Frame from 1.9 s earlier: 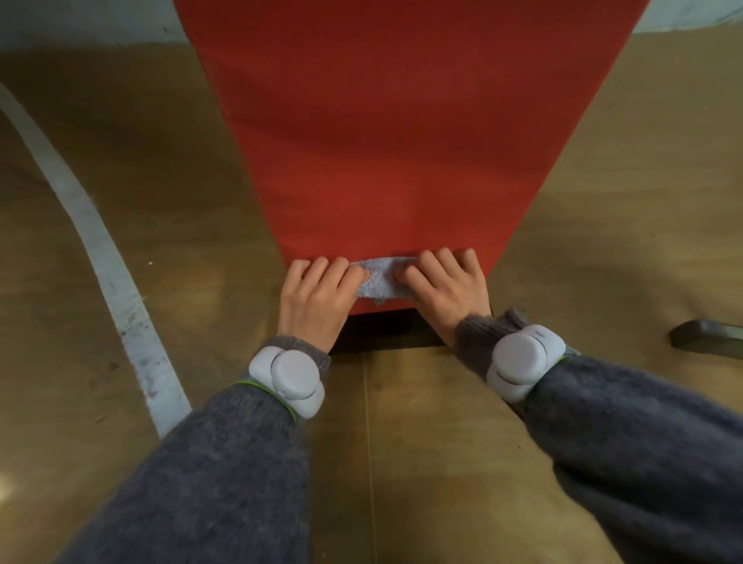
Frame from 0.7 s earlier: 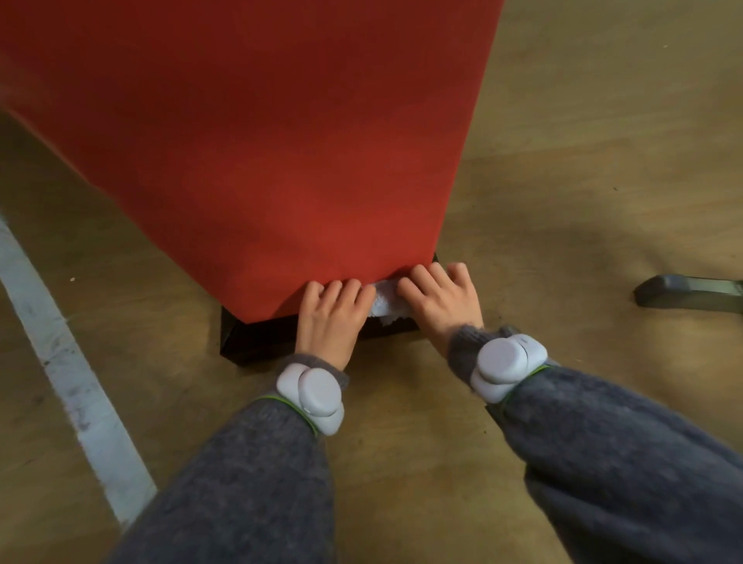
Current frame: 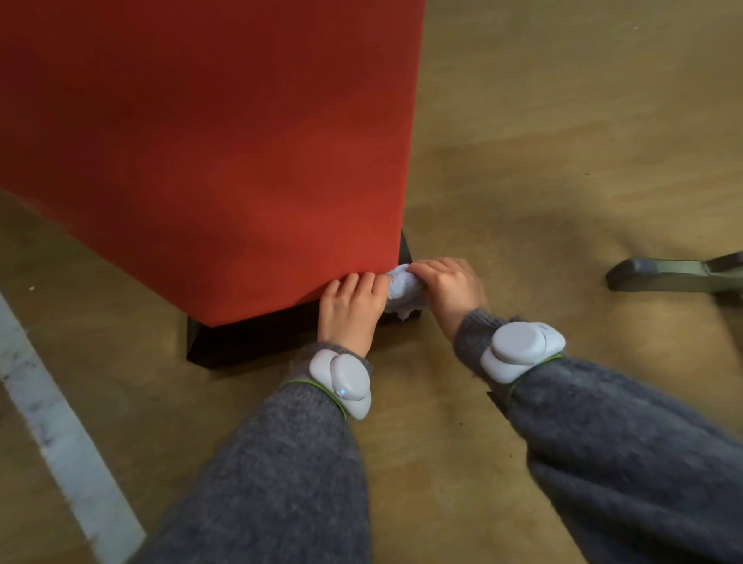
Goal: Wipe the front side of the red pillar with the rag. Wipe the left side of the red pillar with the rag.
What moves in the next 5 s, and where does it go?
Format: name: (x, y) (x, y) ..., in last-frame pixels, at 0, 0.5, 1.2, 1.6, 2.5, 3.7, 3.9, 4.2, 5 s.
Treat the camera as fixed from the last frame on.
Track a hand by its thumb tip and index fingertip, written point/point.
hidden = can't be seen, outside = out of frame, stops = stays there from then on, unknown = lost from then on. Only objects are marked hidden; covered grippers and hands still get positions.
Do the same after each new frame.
grey-blue rag: (403, 291) (283, 329) (309, 323) (402, 300) (225, 349) (344, 296) (301, 249) outside hidden
left hand: (377, 279)/(377, 296) (250, 326)/(253, 338) (275, 317)/(283, 324) (365, 298)/(372, 309) (186, 374)/(191, 358) (314, 349)/(320, 301) (274, 302)/(270, 246) (88, 40)/outside unknown
right hand: (426, 292)/(414, 272) (304, 314)/(308, 318) (329, 312)/(330, 310) (424, 300)/(416, 284) (233, 332)/(242, 337) (367, 314)/(360, 281) (318, 253)/(305, 199) (210, 44)/outside unknown

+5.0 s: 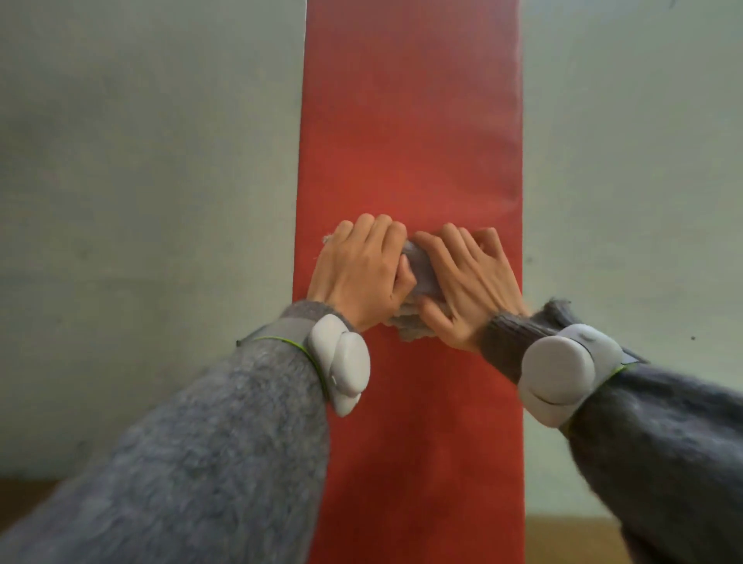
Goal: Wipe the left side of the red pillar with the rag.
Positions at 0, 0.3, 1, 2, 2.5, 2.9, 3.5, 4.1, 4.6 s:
grey-blue rag: (416, 281) (408, 167) outside outside outside outside outside outside outside
left hand: (398, 253)/(384, 247) (394, 119)/(386, 124) outside outside outside outside outside outside outside
right hand: (414, 289)/(418, 243) (420, 113)/(423, 134) outside outside outside outside outside outside outside

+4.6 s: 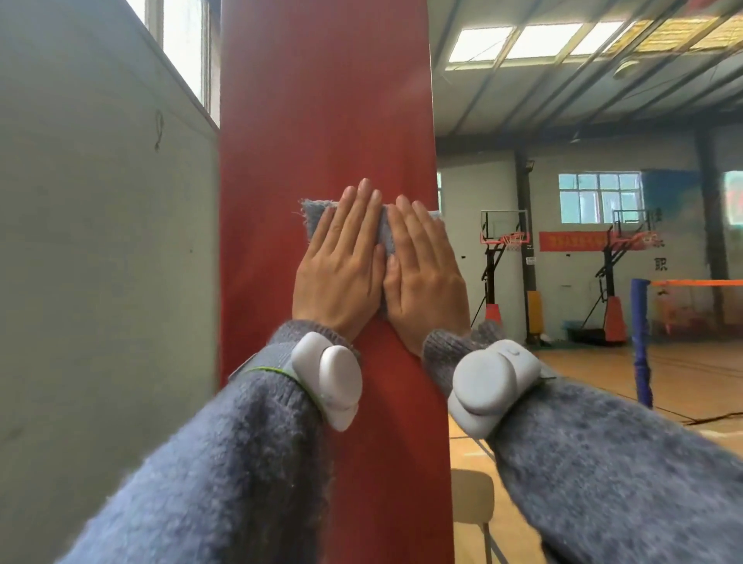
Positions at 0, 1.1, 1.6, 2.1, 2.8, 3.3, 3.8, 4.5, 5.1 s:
grey-blue rag: (383, 247) (341, 273) (316, 188) (299, 291) (276, 195) (274, 333) (297, 269) (318, 434) (353, 358)
left hand: (375, 236)/(368, 190) (334, 265)/(322, 222) (302, 173)/(295, 127) (289, 277)/(277, 232) (261, 181)/(253, 136) (260, 323)/(253, 279) (283, 260)/(274, 215) (309, 428)/(297, 379) (342, 351)/(332, 303)
right hand: (396, 242)/(396, 204) (349, 270)/(354, 231) (324, 179)/(331, 140) (308, 288)/(312, 242) (286, 187)/(291, 150) (285, 329)/(288, 284) (307, 262)/(309, 224) (332, 429)/(329, 383) (365, 356)/(367, 312)

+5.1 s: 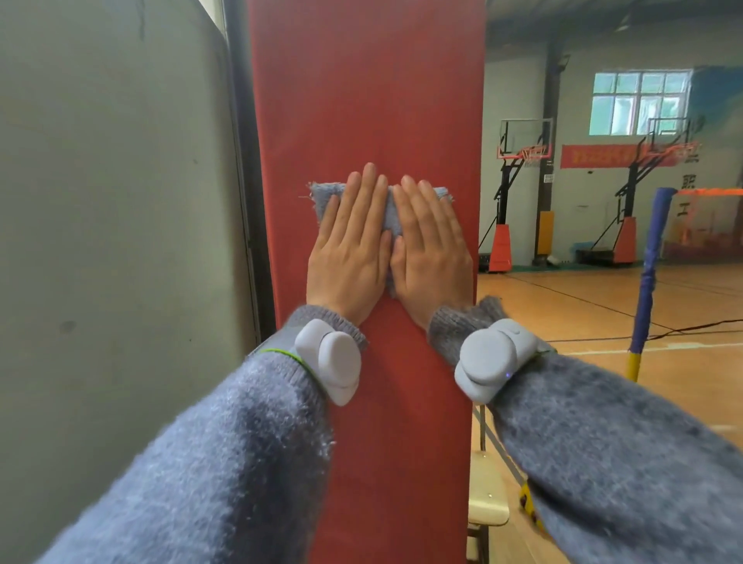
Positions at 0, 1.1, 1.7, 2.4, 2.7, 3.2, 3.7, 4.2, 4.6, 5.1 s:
grey-blue rag: (390, 227) (436, 295) (410, 264) (393, 347) (374, 284) (353, 375) (331, 342) (355, 363) (379, 369) (389, 410)
left hand: (381, 219)/(370, 172) (434, 290)/(426, 248) (402, 256)/(398, 212) (385, 341)/(383, 298) (365, 284)/(357, 242) (346, 373)/(334, 326) (325, 342)/(309, 304) (348, 362)/(328, 322) (374, 370)/(354, 329) (384, 413)/(365, 370)
right hand: (402, 225)/(404, 182) (445, 294)/(450, 252) (420, 261)/(427, 219) (403, 341)/(407, 300) (386, 281)/(395, 242) (363, 371)/(368, 324) (339, 338)/(345, 296) (367, 359)/(371, 311) (388, 369)/(393, 325) (400, 409)/(403, 362)

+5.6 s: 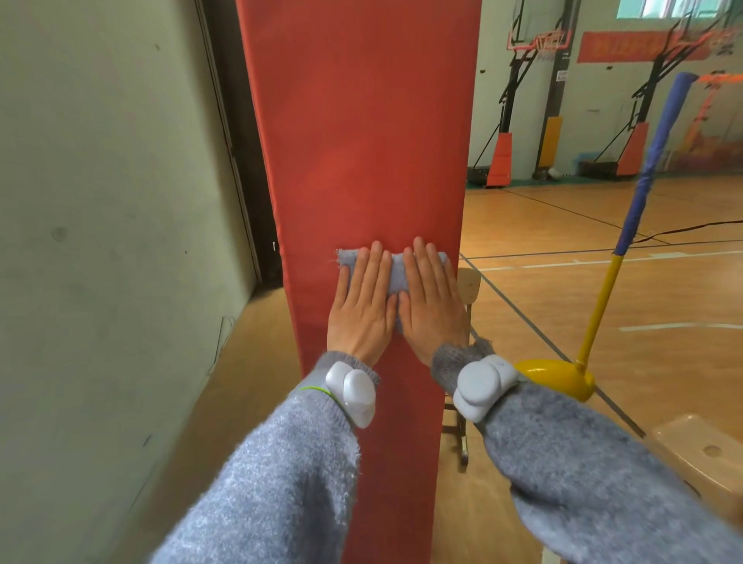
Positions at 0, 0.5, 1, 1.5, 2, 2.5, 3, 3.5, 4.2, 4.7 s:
grey-blue rag: (396, 281) (408, 264) (417, 312) (402, 275) (387, 337) (360, 268) (367, 346) (328, 287) (344, 312) (361, 384)
left hand: (391, 281)/(375, 247) (402, 267)/(388, 227) (412, 317)/(409, 276) (393, 280)/(381, 240) (378, 343)/(371, 305) (361, 291)/(355, 252) (356, 359)/(367, 337) (322, 303)/(331, 281) (330, 333)/(329, 303) (338, 411)/(352, 385)
right hand: (403, 285)/(412, 243) (417, 265)/(427, 222) (422, 319)/(435, 279) (411, 277)/(425, 236) (394, 348)/(403, 306) (379, 282)/(377, 244) (371, 368)/(378, 333) (341, 307)/(339, 272) (353, 336)/(354, 299) (376, 411)/(370, 387)

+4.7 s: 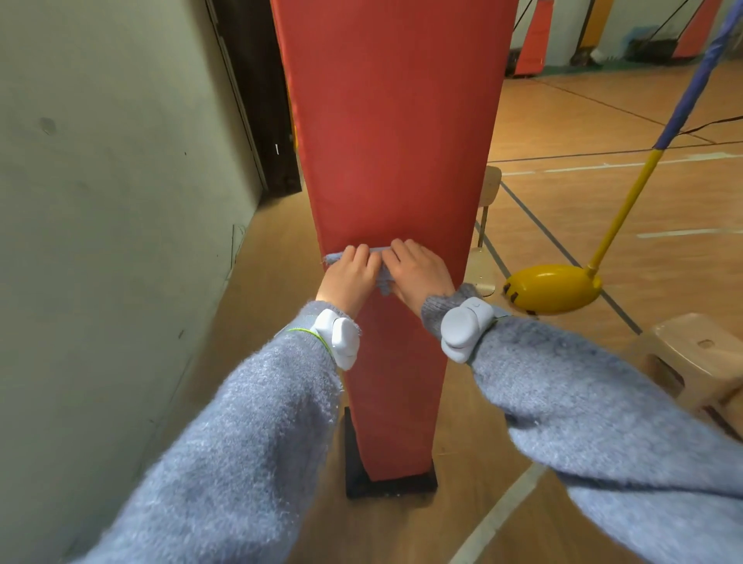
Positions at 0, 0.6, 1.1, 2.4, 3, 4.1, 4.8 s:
grey-blue rag: (382, 266) (415, 228) (426, 259) (419, 269) (433, 263) (419, 287) (394, 262)
left hand: (359, 293)/(373, 266) (406, 238)/(405, 231) (415, 264)/(420, 256) (403, 270)/(409, 267) (418, 280)/(423, 271) (403, 301)/(403, 297) (382, 280)/(385, 272)
right hand: (396, 292)/(391, 268) (431, 247)/(429, 226) (443, 285)/(436, 254) (434, 281)/(427, 259) (459, 266)/(453, 247) (437, 294)/(429, 284) (411, 265)/(408, 256)

